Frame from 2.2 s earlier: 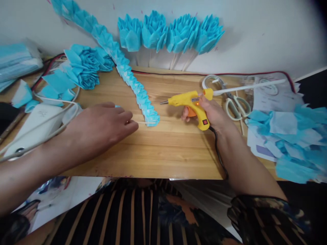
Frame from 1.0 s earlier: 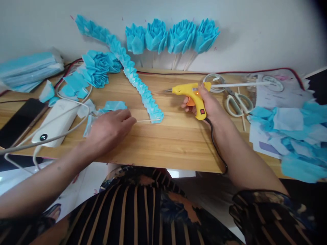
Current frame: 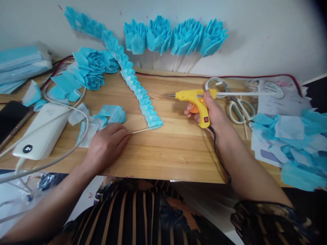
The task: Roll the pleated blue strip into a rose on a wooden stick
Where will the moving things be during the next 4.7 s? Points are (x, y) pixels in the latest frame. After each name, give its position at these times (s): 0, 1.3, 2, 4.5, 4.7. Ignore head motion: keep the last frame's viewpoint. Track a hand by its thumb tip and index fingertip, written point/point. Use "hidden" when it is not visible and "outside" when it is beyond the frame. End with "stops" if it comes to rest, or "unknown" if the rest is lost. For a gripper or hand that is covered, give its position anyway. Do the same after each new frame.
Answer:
yellow hot glue gun: (197, 99) (187, 109) (179, 114) hidden (243, 93)
thin wooden stick: (140, 131) (139, 129) (138, 132) (129, 132) (128, 133)
left hand: (129, 134)/(130, 135) (127, 132)/(128, 134) (127, 132)/(127, 136) (113, 130)/(123, 126) (113, 130)/(122, 125)
right hand: (208, 85)/(189, 105) (191, 102)/(176, 110) (179, 113)/(167, 115) unknown

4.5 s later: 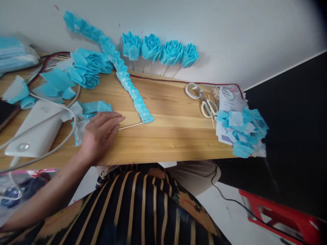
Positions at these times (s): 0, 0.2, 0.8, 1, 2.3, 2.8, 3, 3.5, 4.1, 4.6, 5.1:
yellow hot glue gun: hidden (208, 97) (168, 100) (169, 99) (168, 99) (169, 102) (170, 103) (170, 103) (170, 104) (169, 108) (168, 110)
left hand: (117, 125)/(126, 121) (117, 124)/(124, 120) (117, 128)/(123, 129) (116, 128)/(121, 133) (120, 125)/(124, 122) (121, 124)/(125, 124) (124, 127)/(126, 127) (120, 128)/(118, 132) (120, 129)/(121, 131) stops

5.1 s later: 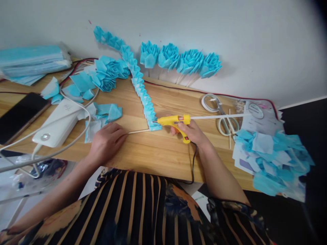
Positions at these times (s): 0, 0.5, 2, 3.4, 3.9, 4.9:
yellow hot glue gun: (176, 122) (175, 122) (177, 123) (183, 116) (183, 116) (177, 121)
right hand: (177, 123)/(171, 131) (175, 124)/(170, 132) (174, 126)/(171, 132) (186, 113)/(177, 122) (185, 113)/(177, 122) (176, 122)/(172, 131)

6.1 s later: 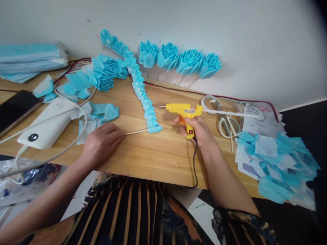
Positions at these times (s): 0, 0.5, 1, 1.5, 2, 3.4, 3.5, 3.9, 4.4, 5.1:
yellow hot glue gun: (185, 112) (177, 119) (176, 121) (175, 122) (176, 121) (184, 117) (184, 117) (184, 117) (180, 121) (177, 124)
long pleated blue strip: (136, 75) (135, 75) (135, 75) (136, 75) (137, 75) (136, 76) (136, 76) (141, 84) (142, 88) (142, 88)
right hand: (182, 118)/(177, 115) (176, 122)/(172, 132) (174, 123)/(173, 135) (173, 123)/(174, 136) (173, 124)/(175, 135) (183, 117)/(179, 123) (182, 117)/(179, 124) (182, 116)/(178, 124) (178, 123)/(175, 130) (175, 125)/(176, 137)

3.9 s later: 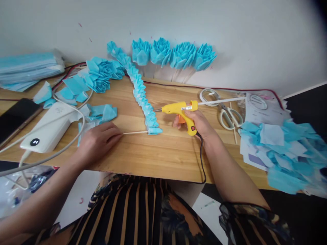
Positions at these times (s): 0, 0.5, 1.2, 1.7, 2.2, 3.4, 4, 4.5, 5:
yellow hot glue gun: (182, 110) (178, 115) (175, 118) (175, 119) (177, 118) (184, 113) stops
long pleated blue strip: (137, 82) (138, 86) (138, 86) (138, 86) (138, 86) (139, 85) (140, 86) (141, 87) (142, 87)
left hand: (120, 134)/(121, 136) (120, 135)/(122, 136) (121, 134)/(122, 136) (120, 134)/(122, 136) (121, 134)/(122, 136) (120, 135)/(122, 136) (120, 135)/(122, 135) (117, 125)/(123, 130) (123, 126)/(122, 130)
right hand: (180, 110)/(177, 118) (177, 117)/(175, 125) (174, 120)/(176, 132) (173, 120)/(177, 132) (174, 119)/(179, 131) (182, 113)/(177, 121) (181, 113)/(178, 122) (180, 113)/(177, 120) (181, 114)/(178, 126)

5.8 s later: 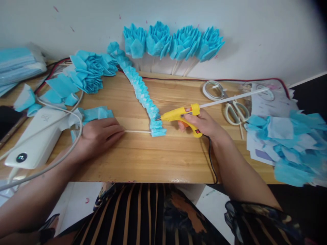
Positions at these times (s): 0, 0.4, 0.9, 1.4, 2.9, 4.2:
yellow hot glue gun: (183, 114) (185, 115) (191, 114) (189, 110) (182, 115) (188, 113)
right hand: (182, 116)/(183, 129) (184, 116)/(185, 127) (189, 114)/(185, 122) (191, 107)/(185, 118) (180, 115)/(180, 127) (185, 114)/(183, 123)

